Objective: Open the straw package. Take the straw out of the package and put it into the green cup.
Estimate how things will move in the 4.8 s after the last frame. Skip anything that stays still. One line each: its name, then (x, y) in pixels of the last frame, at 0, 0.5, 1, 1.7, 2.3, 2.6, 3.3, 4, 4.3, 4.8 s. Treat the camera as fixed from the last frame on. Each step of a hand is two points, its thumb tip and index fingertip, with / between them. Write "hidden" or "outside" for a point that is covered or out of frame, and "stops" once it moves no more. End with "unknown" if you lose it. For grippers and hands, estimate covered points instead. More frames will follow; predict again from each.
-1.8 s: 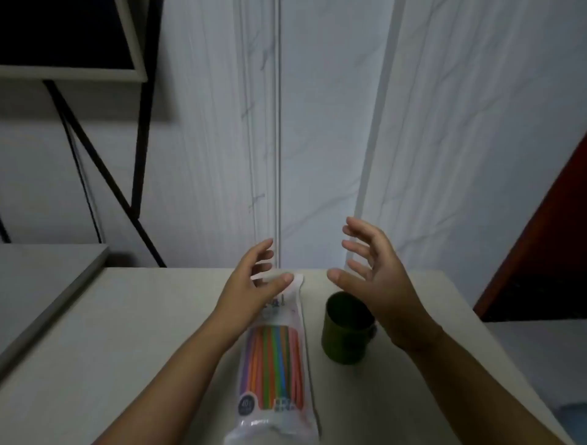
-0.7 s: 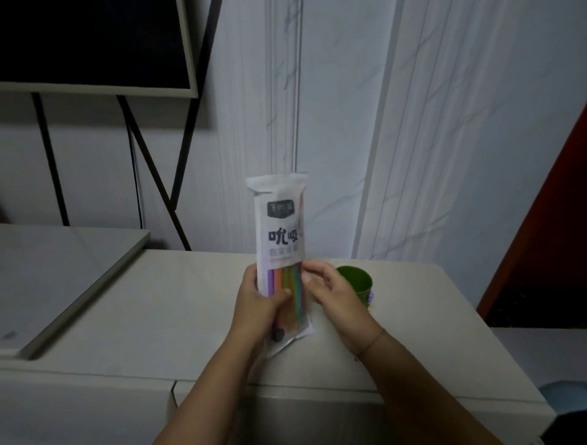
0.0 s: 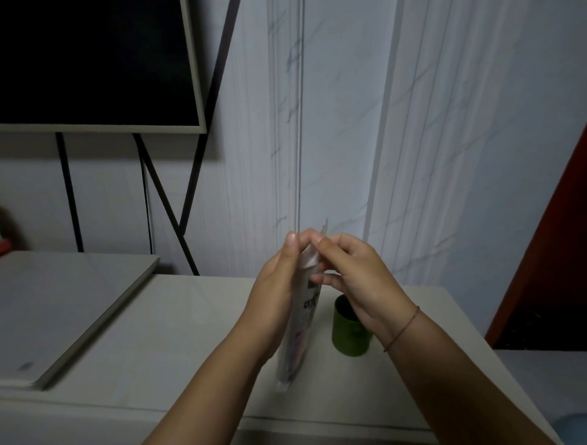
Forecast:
white plastic straw package: (301, 317) (299, 320) (295, 320) (293, 321) (302, 319) (304, 315) (299, 300) (269, 281) (276, 276) (259, 305)
left hand: (297, 230)/(331, 230) (311, 245)/(317, 248) (304, 252)/(311, 253) (302, 252)/(307, 266) (313, 250)/(315, 263) (289, 242)/(290, 253) (284, 284)/(323, 296) (295, 289)/(281, 267) (307, 296)/(293, 266) (284, 298)/(277, 284)
right hand: (311, 234)/(308, 251) (310, 243)/(307, 253) (308, 252)/(310, 259) (310, 257)/(308, 270) (328, 244)/(332, 258) (347, 255)/(331, 258) (358, 261)/(342, 267) (366, 290)/(343, 282) (360, 297)/(332, 279) (352, 315)/(344, 316)

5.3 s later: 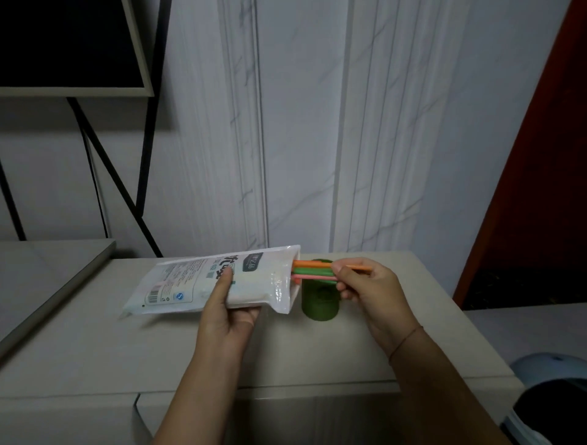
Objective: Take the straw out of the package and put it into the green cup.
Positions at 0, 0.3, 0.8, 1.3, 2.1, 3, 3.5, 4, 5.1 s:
white plastic straw package: (216, 283) (237, 281) (213, 292) (209, 292) (207, 293) (211, 295) (192, 304) (198, 303) (198, 288)
bunch of orange, green and pink straws: (318, 270) (322, 281) (327, 265) (323, 261) (335, 260) (326, 263) (336, 266) (346, 251) (353, 241)
left hand: (239, 267)/(230, 258) (254, 268)/(248, 258) (244, 275)/(233, 269) (240, 274)/(228, 269) (239, 273)/(226, 272) (241, 273)/(231, 273) (228, 279)/(226, 277) (227, 276)/(226, 276) (228, 262)/(226, 260)
right hand: (335, 263)/(332, 264) (320, 275)/(319, 275) (340, 253)/(338, 253) (339, 249)/(333, 251) (349, 245)/(334, 249) (333, 248)/(322, 252) (354, 248)/(342, 254) (344, 238)/(336, 240) (345, 232)/(335, 240)

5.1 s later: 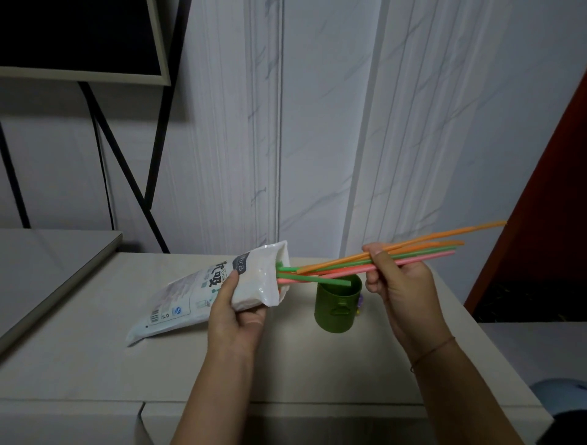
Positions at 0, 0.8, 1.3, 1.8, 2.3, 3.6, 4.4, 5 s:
white plastic straw package: (211, 294) (171, 304) (150, 311) (159, 308) (173, 306) (175, 258) (203, 269) (203, 304)
bunch of orange, green and pink straws: (385, 257) (437, 255) (468, 249) (385, 249) (387, 261) stops
bunch of pink, green and red straws: (307, 279) (279, 270) (270, 264) (278, 266) (290, 266) (318, 288) (321, 278) (325, 271)
left hand: (244, 268)/(240, 264) (216, 274)/(209, 274) (198, 276)/(191, 276) (206, 276)/(197, 276) (219, 276)/(212, 276) (249, 268)/(228, 251) (254, 271)/(243, 253) (246, 281)/(241, 277)
right hand: (374, 245)/(363, 252) (438, 241)/(431, 244) (473, 234)/(467, 238) (370, 246)/(367, 257) (387, 246)/(384, 254) (342, 279)/(321, 290) (324, 270)/(315, 272) (348, 264)/(348, 274)

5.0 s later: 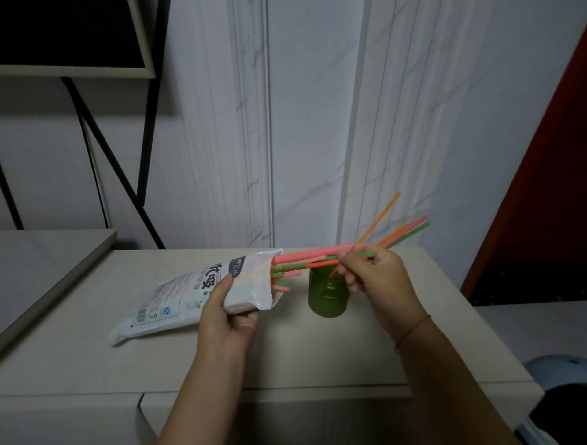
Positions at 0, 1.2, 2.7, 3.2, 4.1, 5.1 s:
white plastic straw package: (197, 295) (196, 298) (177, 299) (200, 295) (208, 290) (208, 278)
bunch of pink, green and red straws: (316, 258) (348, 241) (425, 223) (443, 225) (379, 236) (378, 242)
left hand: (239, 271)/(235, 268) (234, 270)/(229, 269) (222, 272)/(214, 270) (243, 271)/(234, 267) (252, 269)/(246, 264) (258, 265)/(245, 257)
right hand: (339, 250)/(339, 259) (361, 227)/(351, 235) (416, 212)/(409, 221) (430, 214)/(424, 229) (372, 229)/(370, 233) (341, 262)/(329, 280)

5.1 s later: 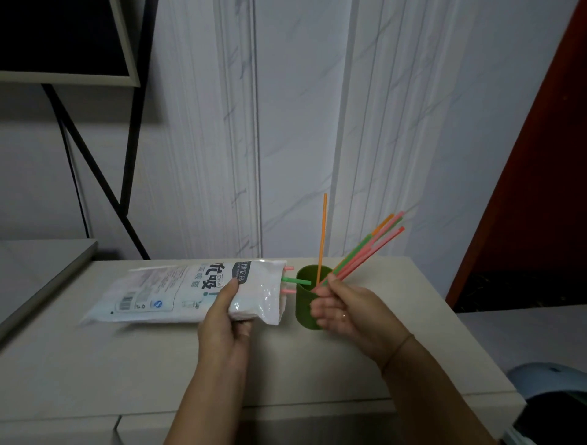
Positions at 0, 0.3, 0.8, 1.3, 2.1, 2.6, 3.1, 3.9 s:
white plastic straw package: (191, 293) (178, 265) (174, 260) (178, 302) (186, 306) (177, 309) (182, 309) (192, 305)
bunch of pink and green straws: (294, 281) (307, 296) (312, 295) (309, 279) (328, 277) (370, 266) (387, 260) (369, 259)
left hand: (243, 278)/(230, 270) (252, 278)/(232, 263) (251, 276)/(223, 257) (223, 280)/(215, 272) (236, 288)/(230, 280) (227, 287)/(220, 280) (232, 289)/(223, 284) (241, 288)/(229, 283)
right hand: (327, 274)/(315, 293) (314, 275)/(292, 280) (307, 279)/(294, 278) (340, 269)/(334, 271) (337, 264)/(327, 265) (348, 256)/(340, 258) (360, 261)/(355, 264) (362, 258)/(357, 266)

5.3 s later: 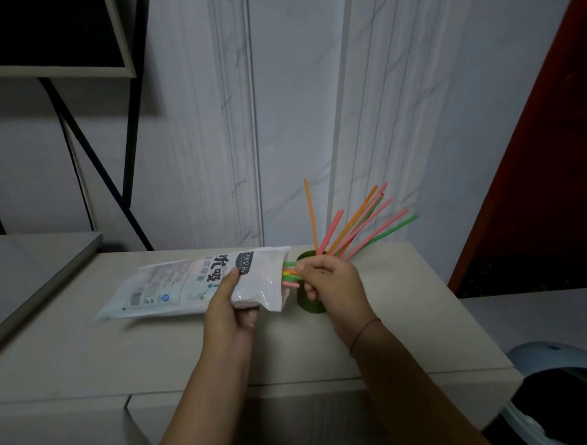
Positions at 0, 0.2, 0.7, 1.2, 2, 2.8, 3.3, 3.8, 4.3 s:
white plastic straw package: (197, 284) (209, 290) (206, 293) (189, 292) (199, 291) (192, 295) (196, 292) (209, 289) (203, 282)
bunch of orange and green straws: (292, 270) (292, 267) (305, 262) (320, 256) (349, 248) (379, 236) (369, 241) (358, 238) (358, 237)
left hand: (244, 268)/(236, 261) (245, 269)/(242, 265) (246, 273)/(240, 270) (232, 271)/(227, 268) (244, 272)/(235, 270) (238, 273)/(231, 270) (242, 272)/(233, 270) (250, 271)/(245, 267) (251, 267)/(241, 261)
right hand: (302, 264)/(296, 266) (307, 256)/(305, 257) (306, 255)/(303, 250) (350, 235)/(339, 241) (320, 248)/(313, 251) (352, 242)/(348, 250) (359, 239)/(356, 243) (346, 247)/(347, 252) (320, 263)/(315, 273)

